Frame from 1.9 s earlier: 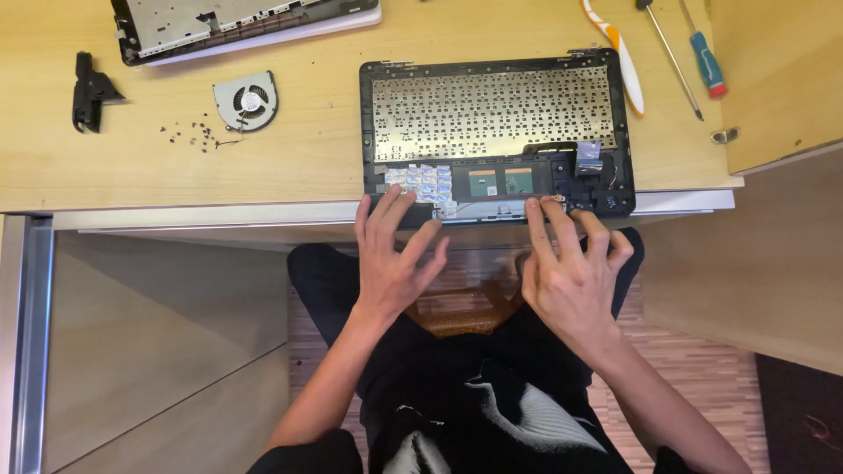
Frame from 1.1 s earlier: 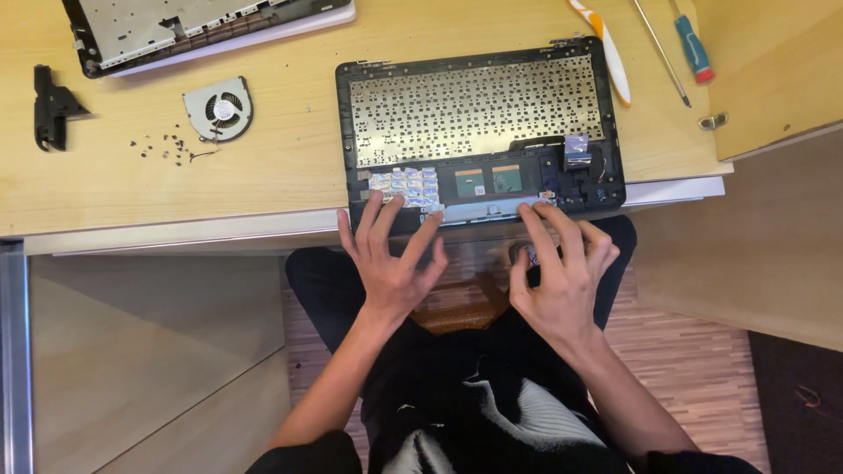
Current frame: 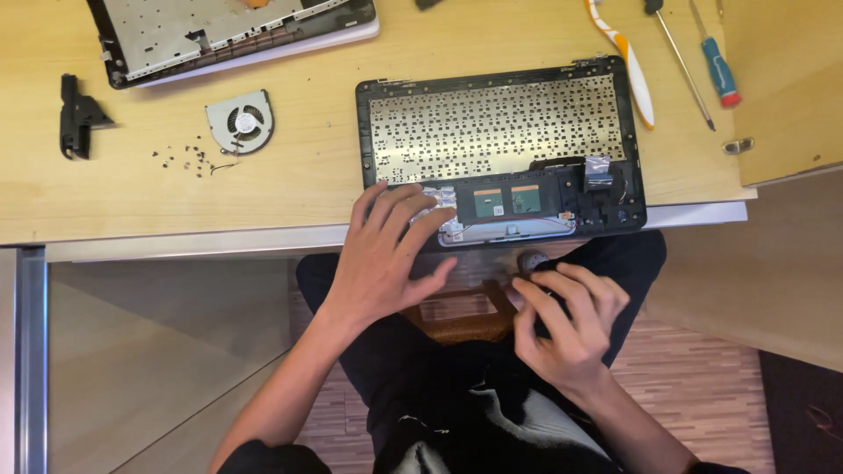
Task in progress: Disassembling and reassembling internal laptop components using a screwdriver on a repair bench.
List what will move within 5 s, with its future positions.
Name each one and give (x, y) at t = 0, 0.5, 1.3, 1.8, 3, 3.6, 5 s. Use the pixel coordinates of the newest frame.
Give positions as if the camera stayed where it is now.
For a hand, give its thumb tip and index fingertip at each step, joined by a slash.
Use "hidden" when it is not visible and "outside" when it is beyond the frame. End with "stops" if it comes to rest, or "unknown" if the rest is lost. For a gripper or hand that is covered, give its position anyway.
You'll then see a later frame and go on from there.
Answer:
black-handled screwdriver: (664, 29) (664, 29) outside outside (732, 9) (755, 34) (726, 31)
left hand: (457, 254)/(449, 215) (500, 256)/(514, 195) (505, 253)/(498, 182) (285, 161)/(264, 115) (129, 180)/(112, 151) (160, 172)/(150, 155) (193, 157)/(189, 156)
right hand: (536, 290)/(518, 285) (653, 223)/(642, 220) (693, 59)/(684, 27) outside outside (700, 4)/(661, 12) (686, 6)/(654, 10)

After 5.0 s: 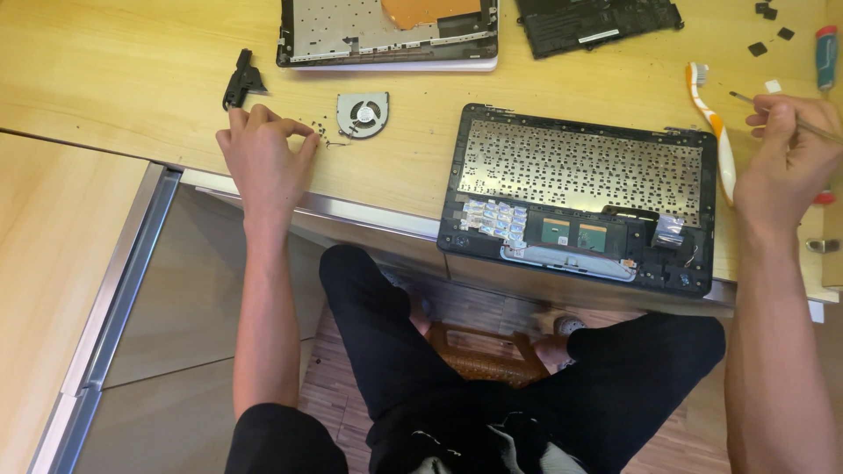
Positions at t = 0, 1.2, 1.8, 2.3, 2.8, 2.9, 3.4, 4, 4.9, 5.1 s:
black-handled screwdriver: (825, 134) (841, 150) outside (841, 147) (838, 146) (840, 146) (838, 149) (840, 149) (833, 147) (830, 145)
left hand: (315, 133)/(312, 132) (536, 201)/(524, 205) (488, 204)/(529, 203) (493, 209)/(525, 205) (506, 195)/(544, 201) (514, 190)/(555, 195) (539, 202)/(559, 196) (538, 209)/(540, 204) (533, 207)/(534, 213) (531, 210)/(534, 214)
right hand: (787, 105)/(754, 104) (787, 106)/(752, 104) (781, 106)/(751, 106) (780, 108)/(747, 107) (776, 106)/(745, 107) (777, 106)/(746, 107) (777, 108)/(746, 109) (779, 105)/(747, 104) (773, 106)/(744, 107) (770, 107)/(741, 110)

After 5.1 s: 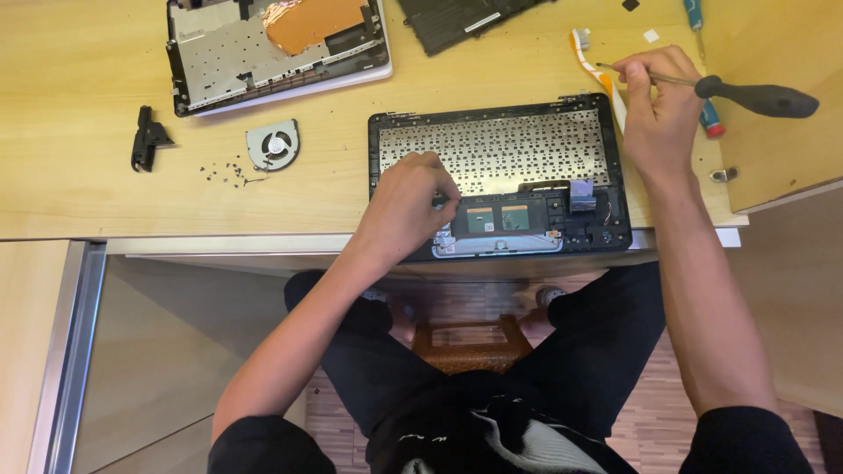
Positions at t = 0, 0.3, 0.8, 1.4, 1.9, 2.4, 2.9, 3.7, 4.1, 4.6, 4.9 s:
black-handled screwdriver: (697, 84) (701, 83) (709, 89) (553, 121) (537, 132) (481, 126) (477, 116) (482, 149) (465, 144) outside outside
left hand: (452, 204)/(456, 206) (455, 204)/(455, 205) (456, 213)/(455, 204) (449, 207)/(452, 200) (448, 206)/(451, 198) (452, 191)/(451, 183) (460, 195)/(460, 196) (466, 199)/(457, 192) (466, 199)/(458, 196) (325, 160)/(321, 142) (210, 197)/(218, 186)
right hand: (637, 61)/(616, 67) (640, 61)/(618, 68) (629, 61)/(606, 69) (481, 159)/(472, 182) (470, 169)/(467, 187) (441, 177)/(452, 182) (452, 184)/(449, 188) (447, 191)/(444, 189) (454, 183)/(455, 187) (529, 60)/(518, 63) outside/(579, 0)

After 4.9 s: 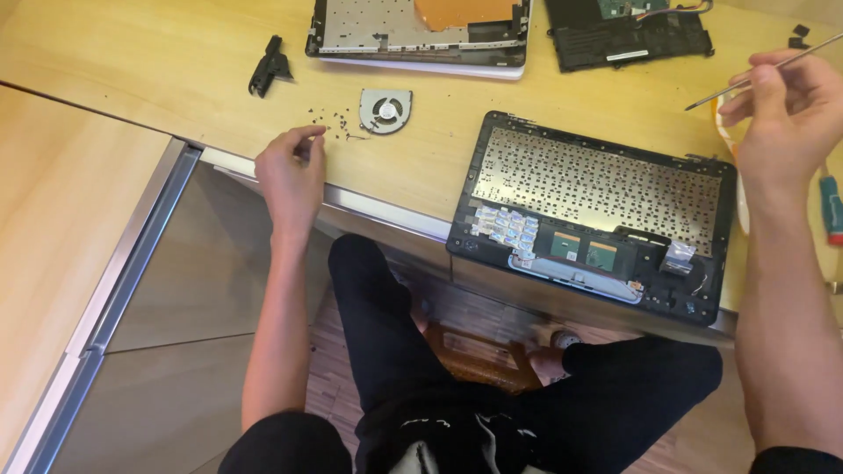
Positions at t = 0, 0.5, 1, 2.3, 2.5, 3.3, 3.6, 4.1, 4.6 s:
black-handled screwdriver: (790, 59) (799, 45) (778, 54) (731, 77) (733, 77) (753, 81) (696, 128) (675, 146) (652, 157)
tiny black screw: hidden hidden (356, 112) (574, 223) (574, 223) (573, 229) (578, 225) (579, 225) hidden
left hand: (315, 140)/(325, 132) (343, 124)/(342, 123) (352, 113)/(354, 119) (570, 224)/(572, 223) (570, 225)/(572, 226) (568, 235)/(574, 224) (559, 233)/(568, 225) (557, 233)/(566, 223) (583, 226)/(593, 208)
right hand: (764, 68)/(749, 64) (748, 82)/(736, 77) (737, 82)/(725, 84) (720, 83)/(711, 85) (720, 83)/(714, 85) (687, 100)/(682, 104) (613, 190)/(609, 190) (601, 197)/(599, 201) (594, 204)/(599, 207)

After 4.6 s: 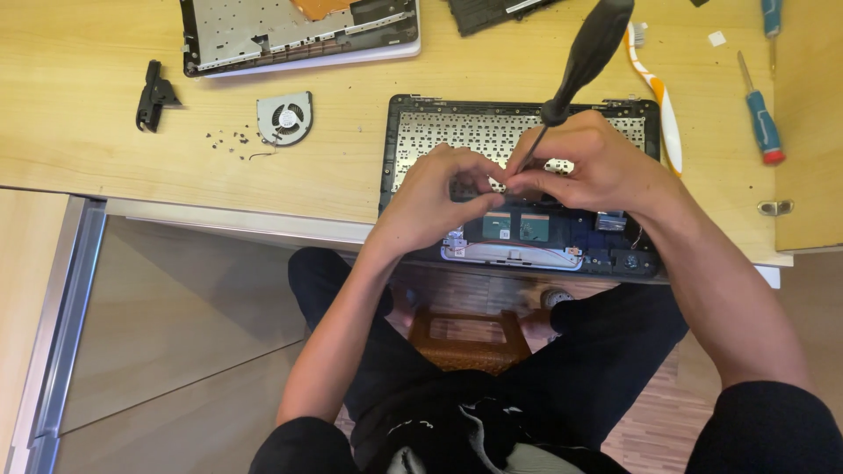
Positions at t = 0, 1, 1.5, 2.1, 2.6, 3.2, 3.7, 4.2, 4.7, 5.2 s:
black-handled screwdriver: (549, 120) (553, 145) (650, 52) (613, 55) (606, 60) (600, 61) (612, 56) (598, 64) (594, 65) (601, 62)
tiny black screw: hidden hidden hidden (214, 139) (207, 129) (205, 146) (539, 204) (546, 199) (553, 195) hidden
left hand: (502, 205)/(508, 183) (510, 194)/(517, 193) (362, 160)/(362, 140) (208, 141)/(215, 141) (203, 138)/(211, 135) (205, 155)/(205, 155) (525, 200)/(535, 208) (517, 200)/(555, 179) (535, 202)/(552, 193) (485, 234)/(540, 209)
right hand: (504, 181)/(509, 184) (491, 192)/(501, 189) (543, 111)/(543, 117) (561, 67)/(572, 81) stops

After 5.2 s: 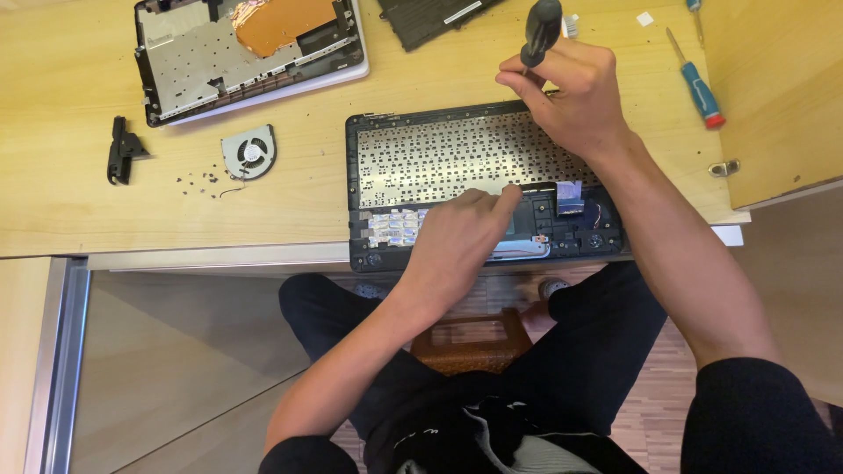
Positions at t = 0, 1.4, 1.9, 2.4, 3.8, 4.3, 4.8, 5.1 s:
black-handled screwdriver: (531, 58) (609, 156) (543, 141) (534, 130) (535, 121) outside (549, 44) (572, 26)
left hand: (454, 234)/(500, 204) (489, 212)/(501, 180) (509, 208)/(506, 191) (507, 194)/(520, 187) (505, 195)/(520, 179) (483, 163)/(492, 138) (156, 210)/(163, 198) (174, 194)/(174, 187)
right hand: (498, 71)/(507, 77) (526, 177)/(526, 182) (484, 179)/(500, 179) (499, 172)/(500, 181) (484, 168)/(492, 163) (621, 16)/outside (581, 47)/(571, 40) (600, 34)/(591, 32)

